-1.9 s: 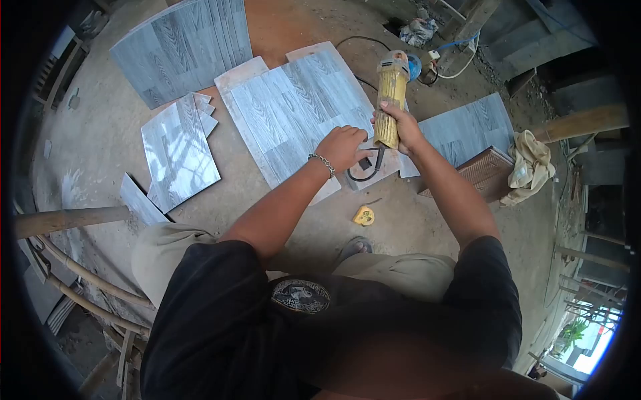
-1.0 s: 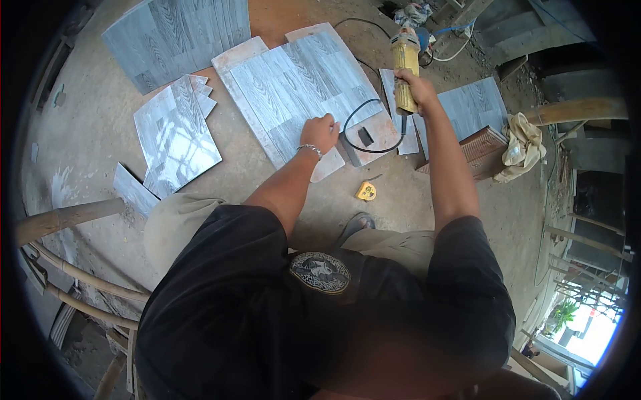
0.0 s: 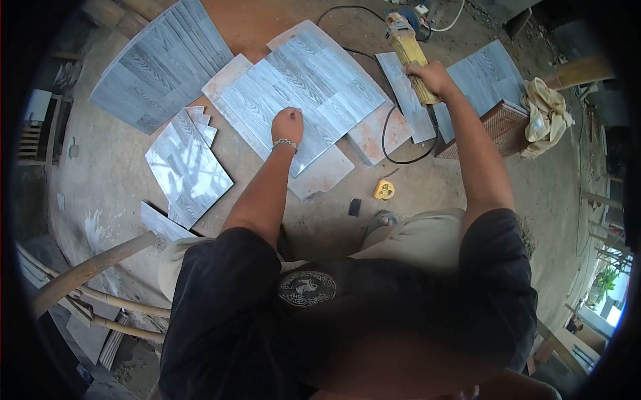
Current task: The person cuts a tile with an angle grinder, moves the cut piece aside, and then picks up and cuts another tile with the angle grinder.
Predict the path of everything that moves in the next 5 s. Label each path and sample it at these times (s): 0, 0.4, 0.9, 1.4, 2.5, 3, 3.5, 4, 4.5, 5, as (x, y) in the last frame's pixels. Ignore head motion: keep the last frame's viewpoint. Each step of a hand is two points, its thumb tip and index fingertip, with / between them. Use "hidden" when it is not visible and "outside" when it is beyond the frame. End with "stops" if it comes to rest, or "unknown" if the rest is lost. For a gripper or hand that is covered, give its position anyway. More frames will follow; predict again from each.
yellow angle grinder: (412, 55) (287, 57) (261, 73) (261, 77) stops
left hand: (300, 109)/(298, 113) (259, 72)/(273, 76) (259, 72)/(262, 72) (255, 76)/(261, 76) stops
right hand: (405, 71)/(416, 71) (283, 75)/(298, 68) (259, 91)/(275, 82) (261, 94)/(274, 85) (261, 97)/(274, 91) (261, 97)/(274, 90) unknown

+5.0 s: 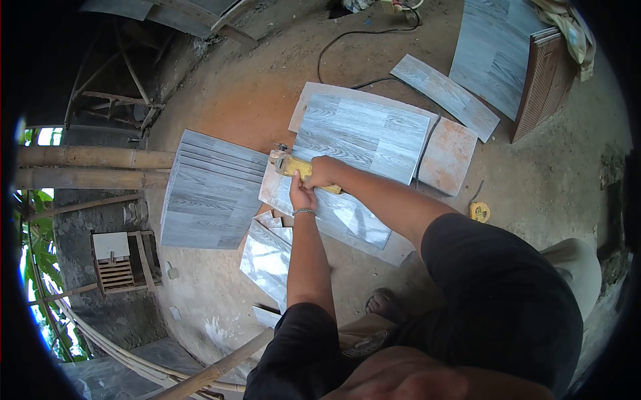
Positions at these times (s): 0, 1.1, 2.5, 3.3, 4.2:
left hand: (294, 171)/(300, 165) (294, 171)/(300, 165) (294, 172)/(300, 165) (300, 178)/(309, 178) (341, 222)/(307, 195)

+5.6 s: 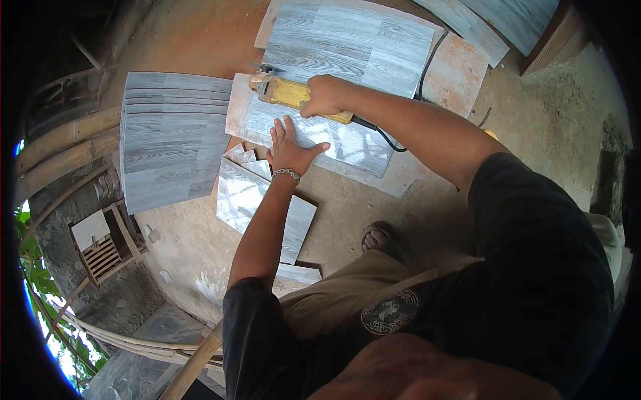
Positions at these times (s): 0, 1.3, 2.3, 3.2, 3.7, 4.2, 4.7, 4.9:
yellow angle grinder: (293, 95) (289, 93) (328, 102) (341, 107) (349, 109) (357, 111) (362, 112) (364, 114)
right hand: (306, 118)/(320, 98) (303, 113)/(317, 99) (344, 125)/(353, 106) (359, 130)/(365, 108) (367, 133)/(372, 112) (376, 137)/(381, 114) (380, 139)/(385, 116) (382, 140)/(386, 117)

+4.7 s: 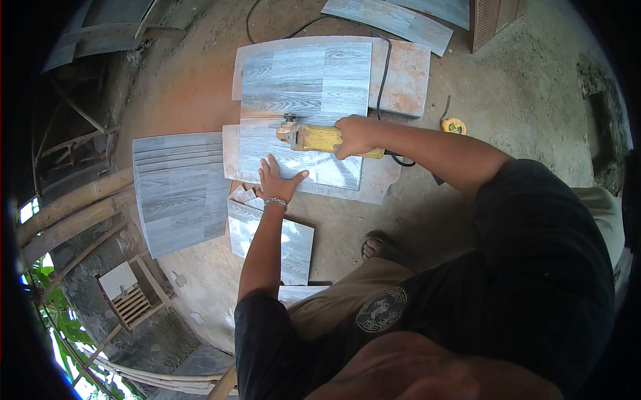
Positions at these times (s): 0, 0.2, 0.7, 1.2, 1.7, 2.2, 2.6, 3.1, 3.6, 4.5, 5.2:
yellow angle grinder: (322, 138) (324, 139) (330, 140) (337, 140) (344, 141) (352, 143) (358, 143) (363, 144) (370, 145) (376, 146) (383, 146)
left hand: (309, 175)/(268, 156) (309, 175)/(268, 156) (309, 175)/(268, 156) (308, 175)/(268, 156) (309, 175)/(268, 156) (308, 175)/(268, 156) (309, 176)/(268, 155) (310, 176)/(272, 156) (321, 185)/(278, 155) unknown
right hand: (342, 157)/(346, 135) (343, 157)/(347, 136) (350, 158)/(354, 137) (356, 159)/(359, 137) (364, 159)/(368, 138) (372, 161)/(374, 139) (378, 161)/(380, 141) (384, 163)/(382, 139) (390, 165)/(390, 143) (396, 166)/(398, 144) (403, 167)/(403, 145)

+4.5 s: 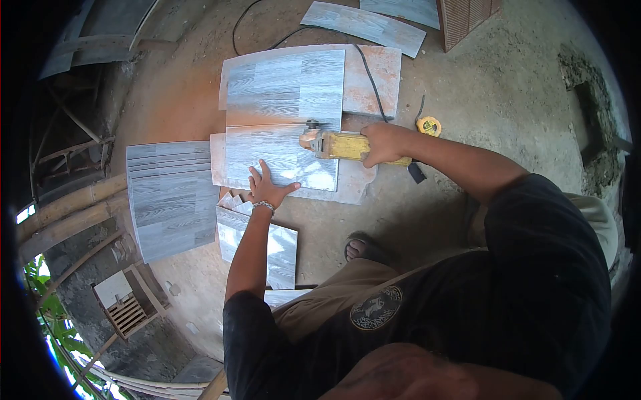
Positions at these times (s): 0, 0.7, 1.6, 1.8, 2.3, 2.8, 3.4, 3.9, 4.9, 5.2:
yellow angle grinder: (349, 146) (355, 146) (363, 148) (365, 148) (373, 146) (285, 112) (233, 136) (235, 139) (237, 139) (242, 140)
right hand: (368, 164)/(371, 144) (375, 165)/(376, 145) (382, 166)/(383, 144) (384, 167)/(385, 145) (392, 168)/(392, 145) (303, 132)/(307, 116) (246, 149)/(250, 130) (248, 152)/(254, 133) (246, 154)/(258, 138) (252, 156)/(264, 141)

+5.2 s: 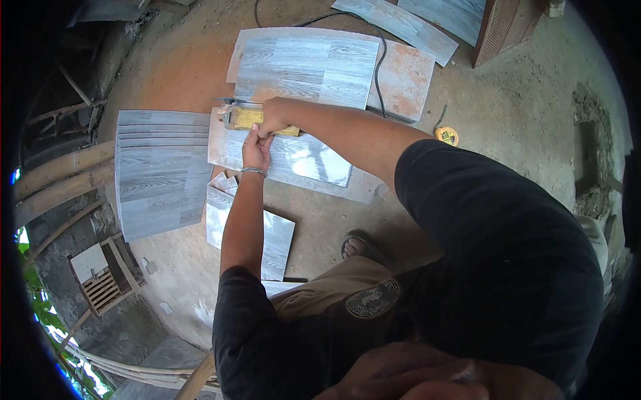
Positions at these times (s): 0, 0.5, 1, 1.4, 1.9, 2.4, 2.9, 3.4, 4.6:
yellow angle grinder: (251, 119) (252, 119) (260, 120) (265, 121) (282, 124) (286, 124) (287, 124) (298, 126) (318, 129)
left hand: (251, 125)/(261, 125) (250, 125)/(260, 125) (260, 127)/(269, 127) (265, 127)/(275, 128) (285, 130)/(289, 137) (288, 131)/(297, 132) (289, 130)/(299, 132) (302, 132)/(307, 138) (323, 137)/(323, 147)
right hand: (261, 138)/(275, 123) (260, 137)/(272, 122) (271, 139)/(285, 125) (273, 141)/(289, 125) (294, 144)/(307, 123) (297, 145)/(310, 124) (299, 146)/(313, 123) (311, 146)/(323, 127) (333, 151)/(343, 129)

